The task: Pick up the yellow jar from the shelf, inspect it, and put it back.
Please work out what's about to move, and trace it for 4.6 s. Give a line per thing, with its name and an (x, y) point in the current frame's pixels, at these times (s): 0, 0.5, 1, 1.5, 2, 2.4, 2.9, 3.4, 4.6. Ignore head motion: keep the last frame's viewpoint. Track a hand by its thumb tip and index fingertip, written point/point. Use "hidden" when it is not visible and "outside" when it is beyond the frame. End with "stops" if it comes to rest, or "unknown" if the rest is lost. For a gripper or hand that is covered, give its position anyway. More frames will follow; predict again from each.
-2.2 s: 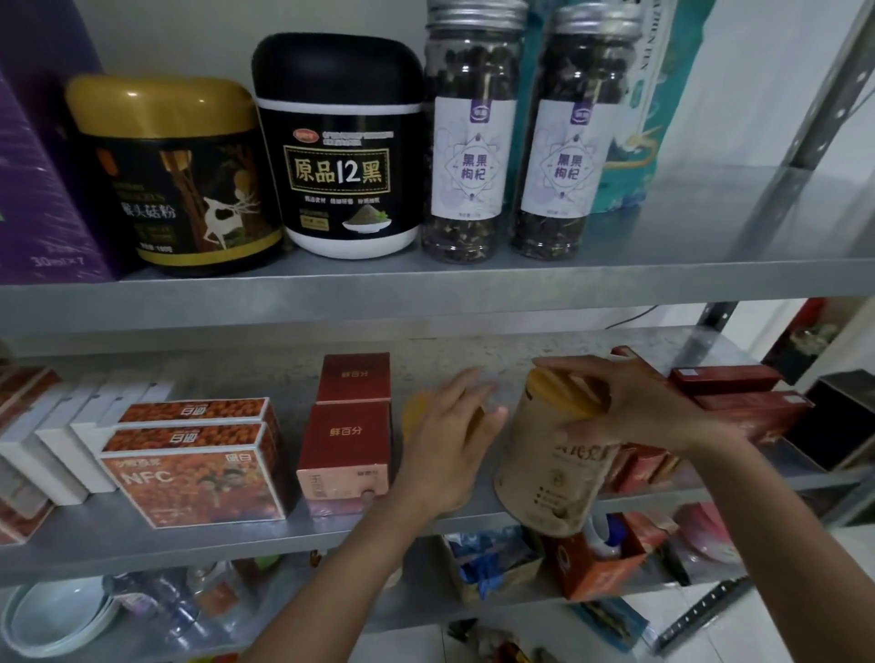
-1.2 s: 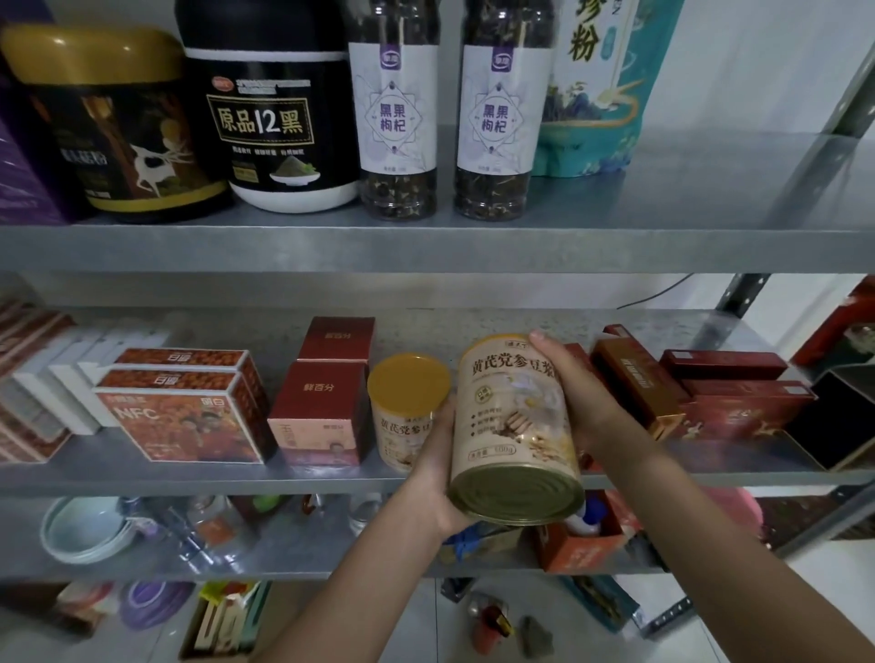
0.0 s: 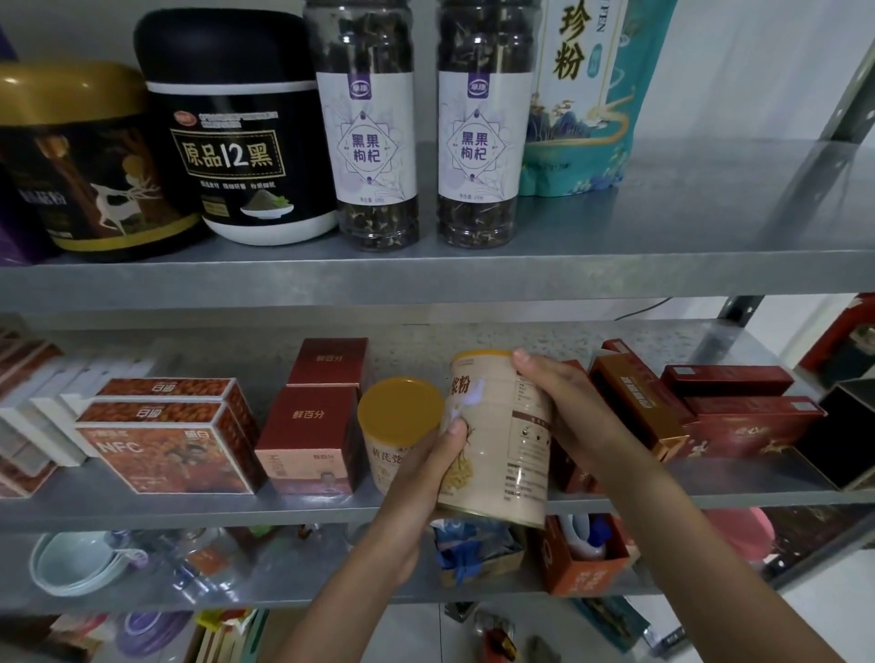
beige can with yellow lid: (495, 437) (479, 429) (477, 444) (491, 453) (495, 425) (496, 423) (496, 417) (474, 419) (490, 432)
slim dark red box with deer print: (576, 467) (576, 467) (576, 467) (576, 467) (576, 467) (576, 467) (576, 467) (576, 467) (570, 394)
left hand: (470, 410)/(487, 414) (433, 413)/(478, 420) (442, 410)/(516, 443) (451, 400)/(495, 414) (452, 408)/(511, 436) (507, 458)/(491, 410) (519, 481)/(495, 386) (435, 417)/(419, 399) (508, 440)/(505, 381)
right hand: (512, 345)/(490, 370) (532, 344)/(487, 363) (530, 356)/(481, 380) (522, 368)/(507, 389) (563, 351)/(491, 367) (519, 374)/(512, 373) (519, 418)/(516, 337) (470, 441)/(486, 367) (592, 404)/(613, 381)

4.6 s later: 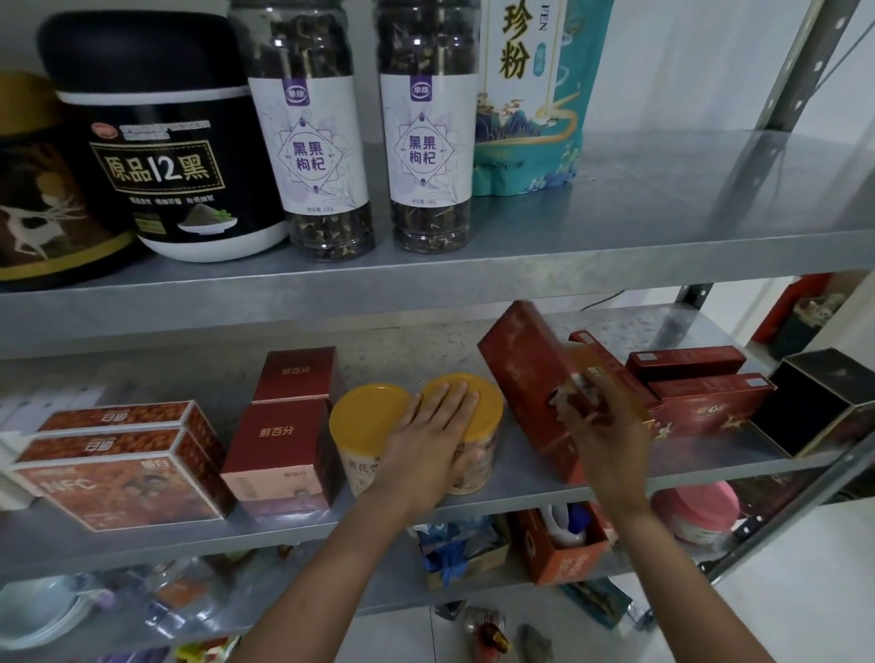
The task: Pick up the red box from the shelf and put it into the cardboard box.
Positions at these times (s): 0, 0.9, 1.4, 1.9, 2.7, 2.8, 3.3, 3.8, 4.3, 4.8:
slim dark red box with deer print: (539, 390) (527, 405) (536, 416) (531, 431) (555, 433) (555, 434) (537, 415) (542, 403) stops
left hand: (482, 440)/(475, 381) (437, 396)/(442, 374) (467, 428)/(439, 370) (445, 431)/(449, 395) (485, 458)/(445, 369) (487, 449)/(460, 375) (443, 407)/(448, 396) (462, 426)/(458, 385) (478, 446)/(436, 359) (484, 361)/(479, 344)
right hand: (561, 397)/(580, 373) (622, 407)/(602, 351) (600, 438)/(580, 392) (610, 404)/(589, 416) (610, 397)/(602, 407) (607, 399)/(602, 415) (621, 411)/(592, 377) (613, 445)/(585, 419) (613, 408)/(598, 376) (572, 473)/(587, 398)

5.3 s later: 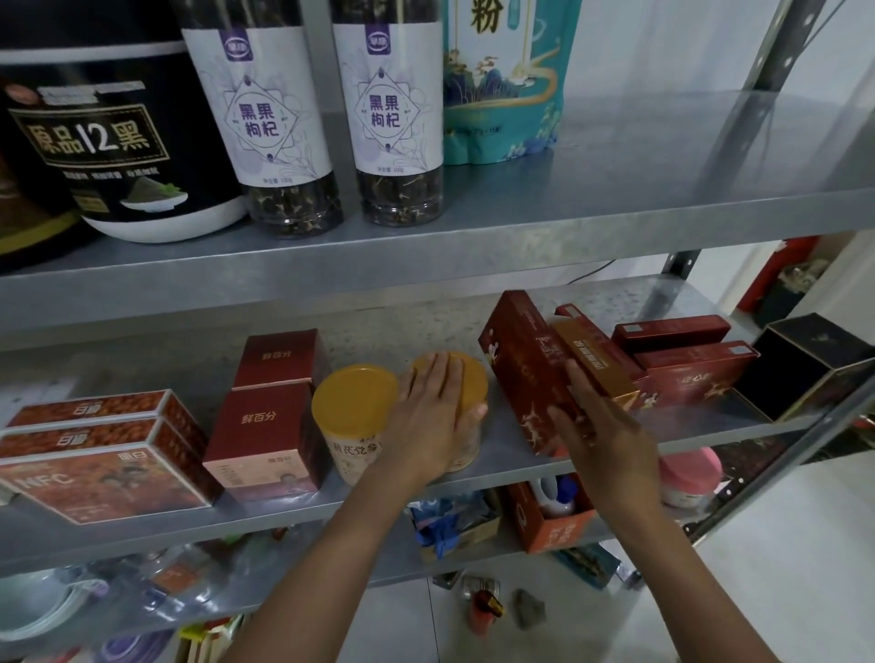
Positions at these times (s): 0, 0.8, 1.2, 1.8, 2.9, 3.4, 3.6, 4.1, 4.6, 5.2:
slim dark red box with deer print: (530, 372) (469, 356) stops
bright red goji juice box: (524, 353) (524, 353) (539, 385) (571, 356) (476, 418) (444, 401) (438, 380) (392, 390) (355, 371) (352, 365)
left hand: (485, 398)/(457, 354) (477, 407)/(449, 361) (475, 411)/(444, 376) (477, 407)/(454, 351) (420, 397)/(425, 382) (394, 391)/(403, 375) (401, 386)/(396, 356) (437, 382)/(448, 385) (453, 405)/(426, 369) (422, 420)/(403, 372)
right hand: (553, 410)/(571, 364) (553, 431)/(577, 391) (539, 440)/(567, 398) (591, 399)/(617, 362) (557, 414)/(546, 373) (532, 428)/(540, 391) (510, 440)/(547, 382) (443, 459)/(482, 380) (458, 493)/(481, 394) (505, 485)/(509, 401)

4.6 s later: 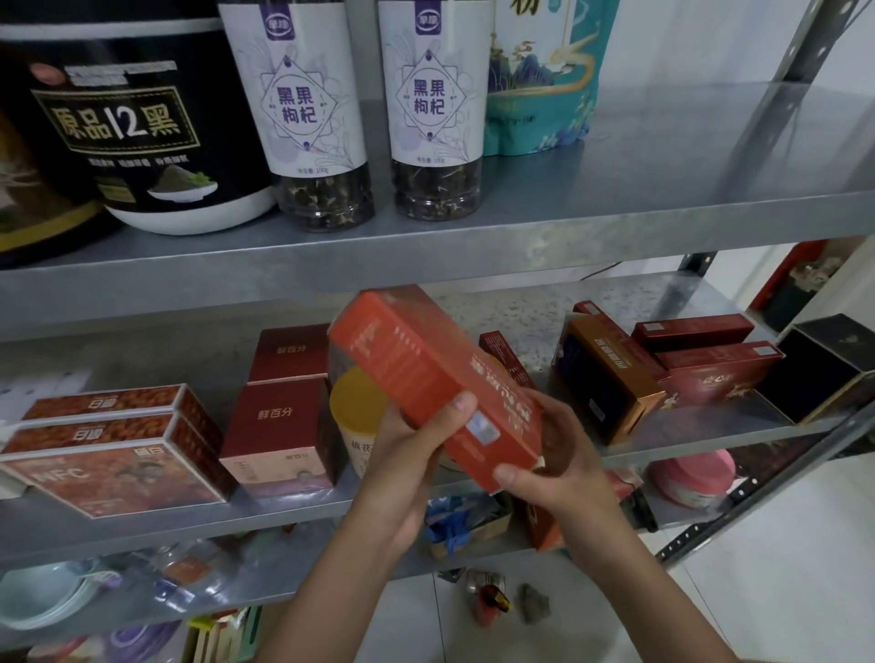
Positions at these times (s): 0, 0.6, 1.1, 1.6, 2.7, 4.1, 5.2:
bright red goji juice box: (437, 385) (483, 409) (530, 427) (658, 500) outside outside outside
left hand: (490, 409)/(453, 368) (453, 422)/(432, 371) (477, 438)/(477, 364) (602, 558)/(636, 409) outside outside outside
right hand: (495, 500)/(510, 394) (543, 492)/(538, 402) (581, 462)/(630, 425) (728, 643)/(752, 496) outside outside outside

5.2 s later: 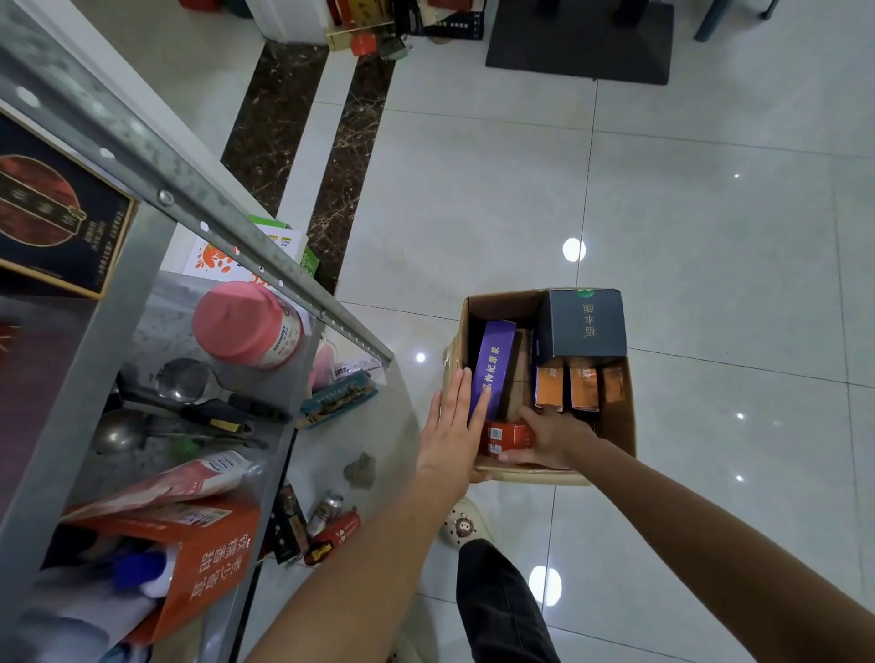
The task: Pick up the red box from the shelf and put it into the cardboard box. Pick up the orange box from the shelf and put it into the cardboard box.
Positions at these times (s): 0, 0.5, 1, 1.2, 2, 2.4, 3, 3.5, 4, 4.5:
bright red goji juice box: (514, 439) (575, 446) (589, 477) (596, 492) (635, 575) hidden hidden hidden hidden hidden
left hand: (484, 468)/(480, 377) (478, 467)/(479, 379) (470, 464)/(479, 380) (478, 467)/(479, 379) outside/(170, 660) outside outside outside outside outside
right hand: (500, 459)/(513, 420) (585, 461)/(561, 418) (545, 433)/(547, 422) (542, 438)/(536, 413) (453, 629)/(460, 478) outside outside outside outside outside

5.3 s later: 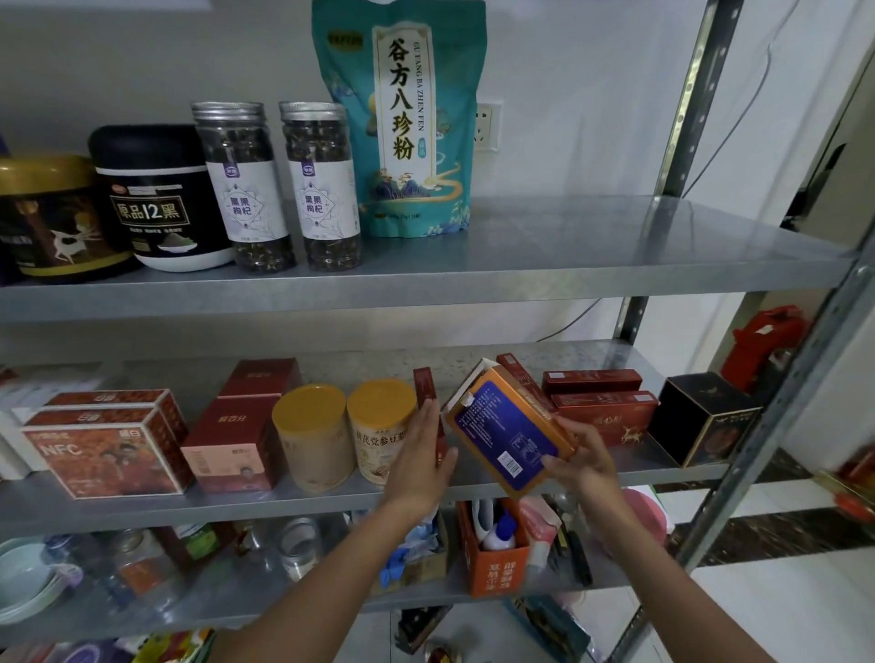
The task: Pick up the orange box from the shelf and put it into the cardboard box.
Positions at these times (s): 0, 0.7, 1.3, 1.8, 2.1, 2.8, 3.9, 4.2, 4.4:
orange and blue box: (506, 427) (538, 458) (539, 480) (548, 490) (552, 496) (555, 494) (569, 478) (615, 472) (602, 484)
left hand: (458, 442)/(434, 393) (500, 433)/(501, 402) (511, 455)/(502, 407) (528, 468)/(506, 412) (552, 508)/(506, 417) (560, 503)/(503, 416) (525, 454)/(533, 467) (574, 458)/(565, 442) (548, 441)/(552, 453)
right hand: (542, 461)/(553, 426) (587, 424)/(544, 442) (584, 437)/(554, 452) (597, 440)/(575, 459) (604, 444)/(583, 465) (612, 443)/(589, 463) (591, 540)/(637, 422) (642, 498)/(641, 469) (653, 498)/(654, 492)

